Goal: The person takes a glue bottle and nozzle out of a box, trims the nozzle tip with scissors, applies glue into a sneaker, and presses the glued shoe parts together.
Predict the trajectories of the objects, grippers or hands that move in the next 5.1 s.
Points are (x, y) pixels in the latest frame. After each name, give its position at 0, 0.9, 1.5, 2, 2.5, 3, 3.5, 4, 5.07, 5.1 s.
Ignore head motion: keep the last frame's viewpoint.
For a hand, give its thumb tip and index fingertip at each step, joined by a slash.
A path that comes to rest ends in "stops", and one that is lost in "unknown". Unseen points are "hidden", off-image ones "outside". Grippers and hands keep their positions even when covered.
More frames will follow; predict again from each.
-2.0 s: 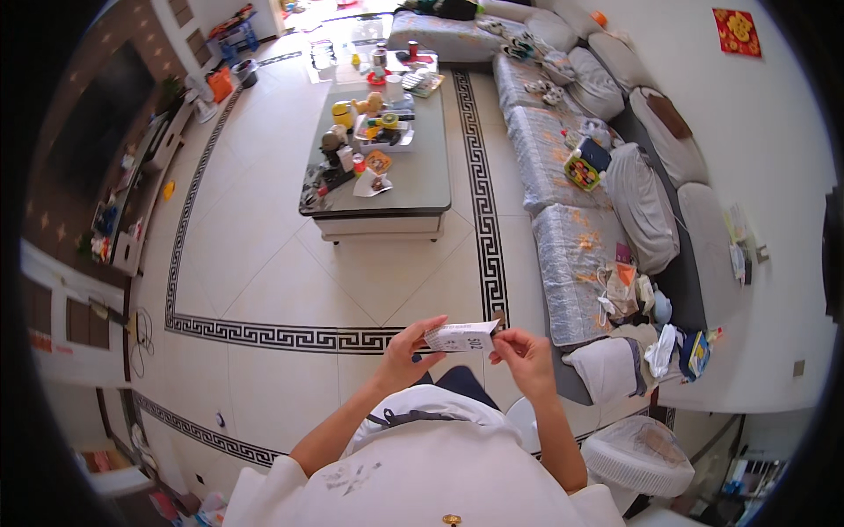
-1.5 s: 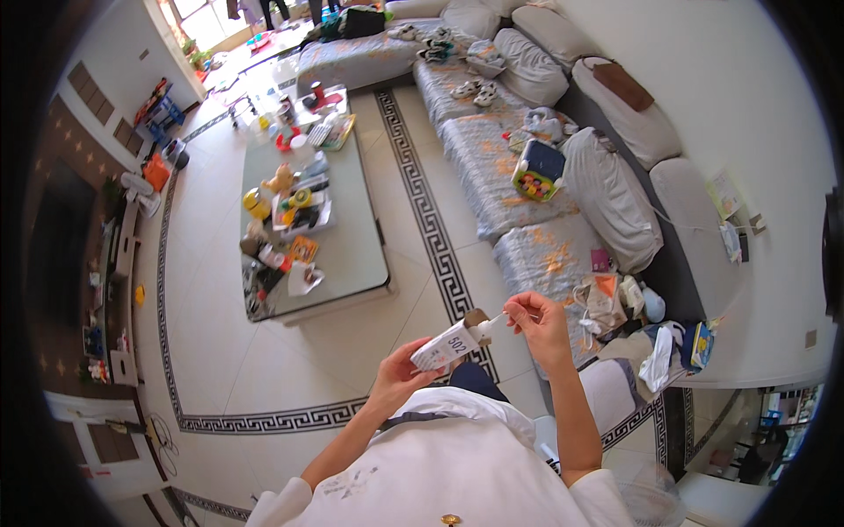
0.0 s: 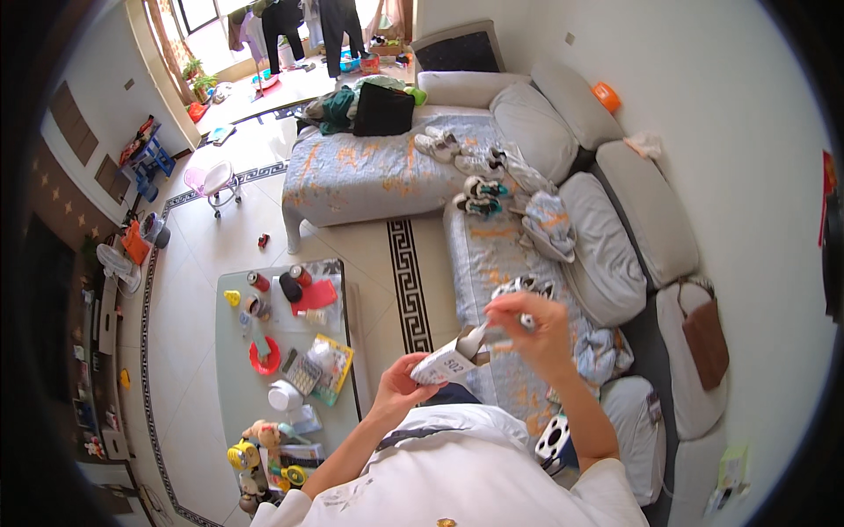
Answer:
white 502 glue box: (444, 364) (397, 197) (437, 203) (425, 232) (432, 246) (447, 254) (496, 245) (514, 277) (491, 284) (493, 285)
pair of white sneakers with black patches: (522, 291) (522, 291) (522, 291) (549, 308) (561, 320) (554, 378) (527, 359) (518, 345) stops
left hand: (436, 384)/(432, 354) (408, 211)/(397, 200) (527, 320)/(526, 323) (559, 282)/(568, 312) (576, 317)/(579, 321) (566, 375)/(557, 384) (535, 357)/(537, 363) (531, 294)/(528, 295) (523, 304)/(523, 306) (524, 304)/(523, 306)
right hand: (492, 311)/(495, 303) (409, 204)/(391, 191) (445, 213)/(433, 211) (434, 242)/(425, 244) (440, 254)/(430, 257) (447, 268)/(439, 267) (496, 259)/(492, 256) (518, 282)/(511, 285) (498, 286)/(484, 284) (497, 286)/(483, 284)

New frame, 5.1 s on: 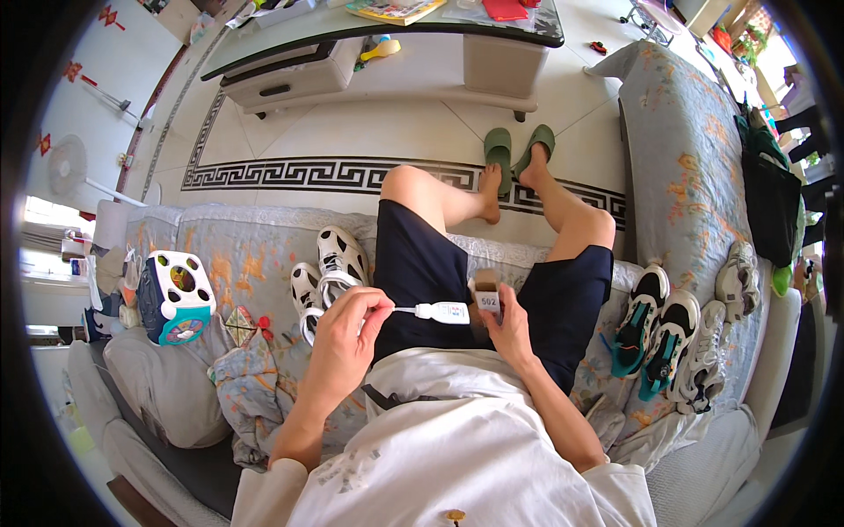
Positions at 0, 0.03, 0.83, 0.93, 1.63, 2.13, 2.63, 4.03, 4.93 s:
small white glue bottle: (444, 312) (445, 315) (463, 330) (463, 330) (459, 360) (456, 363) (462, 368) (464, 349) (471, 360)
left hand: (387, 307)/(382, 301) (387, 308)/(382, 301) (424, 322)/(430, 300) (422, 317)/(430, 301) (420, 351)/(431, 339) (412, 357)/(421, 344) (420, 357)/(423, 353) (433, 335)/(413, 358) (417, 344)/(434, 337)
right hand: (480, 311)/(492, 282) (480, 311)/(491, 279) (463, 336)/(458, 321) (464, 336)/(460, 321) (462, 356)/(444, 366) (456, 366)/(448, 359) (463, 371)/(447, 384) (480, 359)/(475, 333) (473, 368)/(468, 361)

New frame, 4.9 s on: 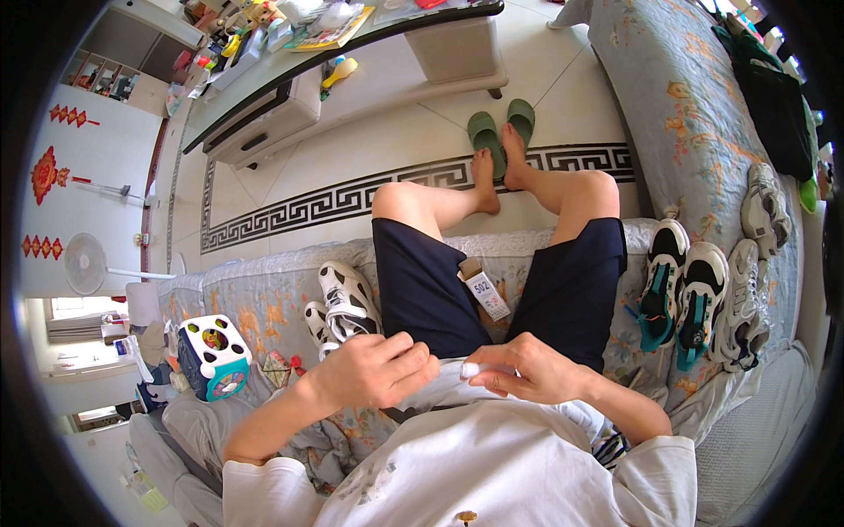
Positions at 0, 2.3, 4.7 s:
white 502 glue box: (484, 291) (412, 281) (415, 278)
small white glue bottle: (471, 372) (546, 311) (545, 314)
left hand: (413, 365)/(426, 357) (390, 285)/(425, 265) (394, 282)/(427, 265)
right hand: (473, 381)/(469, 372) (541, 313)/(542, 309) (539, 317)/(539, 310)

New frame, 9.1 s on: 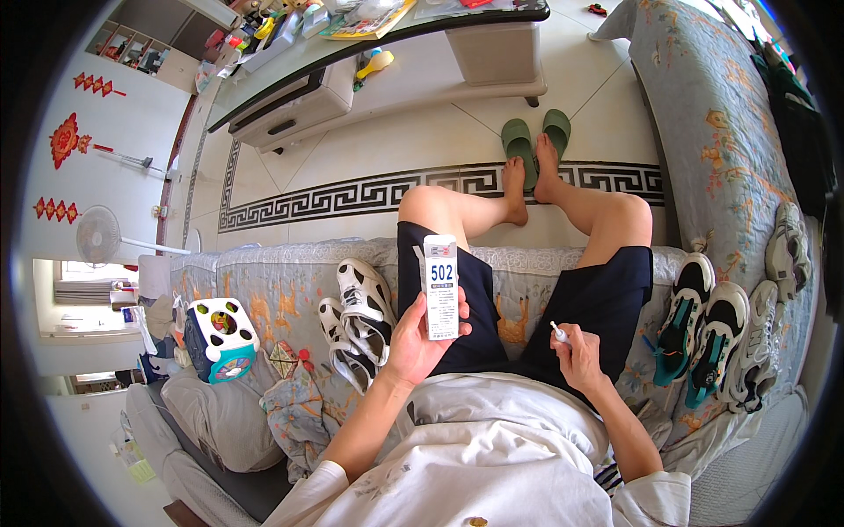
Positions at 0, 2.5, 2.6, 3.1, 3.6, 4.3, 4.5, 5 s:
white 502 glue box: (440, 289) (443, 287) (440, 291) (437, 296) (454, 292) (456, 291) (382, 278) (297, 314)
small white glue bottle: (561, 335) hidden (560, 335) (560, 335) (560, 335) (562, 335) (566, 335) (509, 333)
left hand: (419, 291)/(451, 275) (423, 294)/(452, 276) (434, 300)/(453, 275) (420, 291)/(459, 272) (438, 300)/(453, 278) (446, 300)/(455, 278) (382, 287)/(367, 265) (312, 317)/(286, 312)

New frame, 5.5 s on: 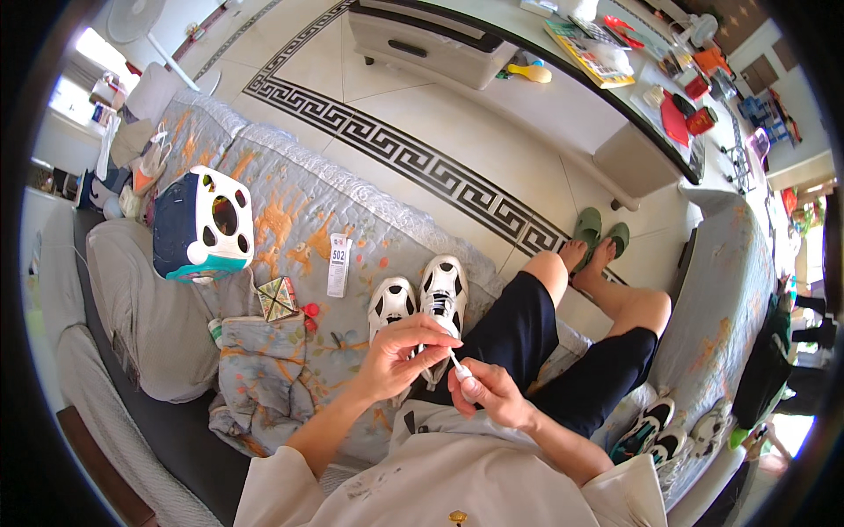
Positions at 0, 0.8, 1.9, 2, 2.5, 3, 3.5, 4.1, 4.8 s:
small white glue bottle: (467, 379) (532, 414) (561, 405) (562, 404) (569, 395) (565, 400) (565, 383) (542, 449) (562, 427)
left hand: (445, 350)/(455, 343) (514, 411)/(505, 405) (554, 404)/(541, 393) (558, 405)/(541, 394) (552, 387)/(555, 379) (568, 400)/(555, 392) (569, 378)/(555, 380) (526, 443)/(525, 436) (529, 483)/(513, 489)
right hand: (462, 375)/(456, 382) (527, 421)/(523, 410) (554, 412)/(556, 397) (554, 411)/(557, 395) (567, 401)/(558, 391) (560, 402)/(556, 394) (561, 390)/(566, 385) (544, 445)/(538, 464) (548, 505)/(539, 504)

